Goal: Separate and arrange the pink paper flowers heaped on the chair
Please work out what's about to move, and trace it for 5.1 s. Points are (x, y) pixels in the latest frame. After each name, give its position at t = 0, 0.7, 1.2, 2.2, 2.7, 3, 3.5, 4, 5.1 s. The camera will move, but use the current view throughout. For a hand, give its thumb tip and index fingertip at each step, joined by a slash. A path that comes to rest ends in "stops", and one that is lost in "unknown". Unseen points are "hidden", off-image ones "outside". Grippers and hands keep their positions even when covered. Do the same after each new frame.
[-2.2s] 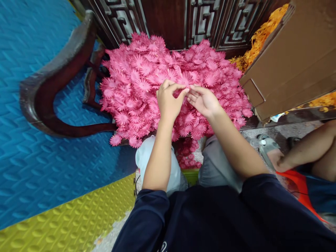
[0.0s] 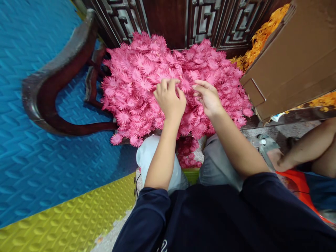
left hand: (182, 87)/(180, 85) (182, 81)/(181, 84) (183, 84)/(179, 78) (188, 83)/(185, 87) (185, 81)/(184, 85) (190, 83)/(187, 88) (169, 77)/(165, 76) (188, 86)/(184, 85) (182, 80)/(181, 86)
right hand: (192, 85)/(193, 82) (193, 83)/(192, 79) (195, 84)/(195, 81) (194, 80)/(193, 81) (195, 74)/(189, 84) (198, 72)/(192, 86) (203, 72)/(194, 84) (196, 71)/(189, 85) (195, 78)/(193, 88)

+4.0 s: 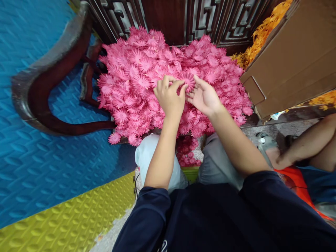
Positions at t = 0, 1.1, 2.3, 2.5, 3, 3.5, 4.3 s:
left hand: (188, 84)/(184, 83) (181, 78)/(180, 83) (188, 79)/(182, 82) (181, 76)/(178, 79) (184, 82)/(182, 80) (188, 82)/(184, 84) (181, 78)/(179, 83)
right hand: (196, 68)/(189, 83) (194, 75)/(192, 86) (192, 79)/(190, 85) (196, 79)/(193, 85) (194, 78)/(192, 82) (193, 77)/(190, 82) (198, 75)/(191, 81)

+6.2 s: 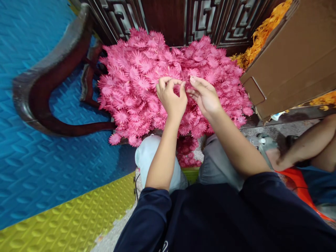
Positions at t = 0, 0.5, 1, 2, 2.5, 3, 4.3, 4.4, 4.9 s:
stack of pink paper flowers: (188, 85) (188, 84) (189, 87) (190, 84) (189, 86) (193, 85) (195, 95) (195, 95) (191, 90)
left hand: (184, 82)/(181, 86) (172, 82)/(167, 78) (186, 85)/(184, 87) (169, 80)/(168, 81) (167, 76)/(168, 77) (177, 75)/(177, 79) (176, 82)/(173, 76) (184, 83)/(181, 78) (187, 83)/(187, 83)
right hand: (191, 78)/(188, 78) (196, 76)/(193, 82) (191, 79)/(189, 82) (199, 76)/(195, 83) (196, 78)/(195, 86) (198, 75)/(195, 83) unknown

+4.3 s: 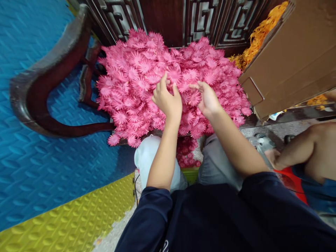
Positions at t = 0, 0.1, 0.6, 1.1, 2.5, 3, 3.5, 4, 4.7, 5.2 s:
stack of pink paper flowers: (194, 95) (194, 95) (190, 90) (189, 79) (186, 86) (186, 85) (188, 80) (191, 81) (192, 78) (190, 82)
left hand: (175, 82)/(172, 76) (183, 84)/(180, 78) (186, 83)/(187, 83) (189, 84)/(185, 82) (176, 76)/(176, 81) (170, 75)/(170, 79) (189, 84)/(185, 79) (189, 82)/(187, 82) (189, 82)/(185, 80) (188, 83)/(185, 80)

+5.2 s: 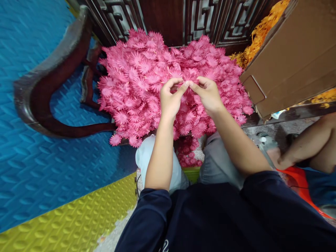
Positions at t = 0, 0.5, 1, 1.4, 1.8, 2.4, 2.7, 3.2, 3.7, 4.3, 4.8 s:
stack of pink paper flowers: (190, 82) (189, 81) (187, 83) (188, 86) (189, 81) (191, 87) (190, 89) (199, 79) (191, 82) (192, 80) (190, 82)
left hand: (188, 83)/(185, 80) (187, 80)/(187, 78) (184, 80)/(182, 80) (185, 81)/(181, 83) (160, 77)/(155, 79) (193, 87)/(189, 86) (190, 88)/(188, 88) (158, 74)/(155, 78) (185, 89)/(183, 87) (177, 79)/(174, 81) (188, 82)/(182, 86)
right hand: (187, 79)/(190, 87) (188, 76)/(191, 89) (190, 76)/(194, 90) (189, 77)/(190, 90) (191, 77)/(192, 90) (188, 76)/(190, 91) (189, 77)/(188, 92) (205, 70)/(198, 81) (196, 81)/(199, 79) (196, 76)/(196, 81) (191, 76)/(194, 85)

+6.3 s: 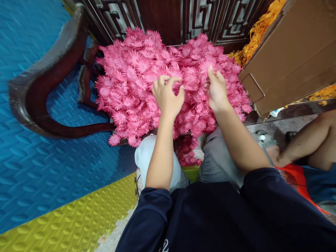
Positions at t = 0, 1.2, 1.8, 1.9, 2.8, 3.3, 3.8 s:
heap of pink paper flowers: (171, 85) (171, 85) (171, 85) (172, 86) (179, 81) (170, 82) (160, 66)
left hand: (184, 86)/(180, 83) (151, 76)/(151, 79) (170, 83)/(162, 72) (180, 84)/(175, 77) (160, 84)/(159, 78) (147, 79)/(146, 75) (148, 84)/(150, 82)

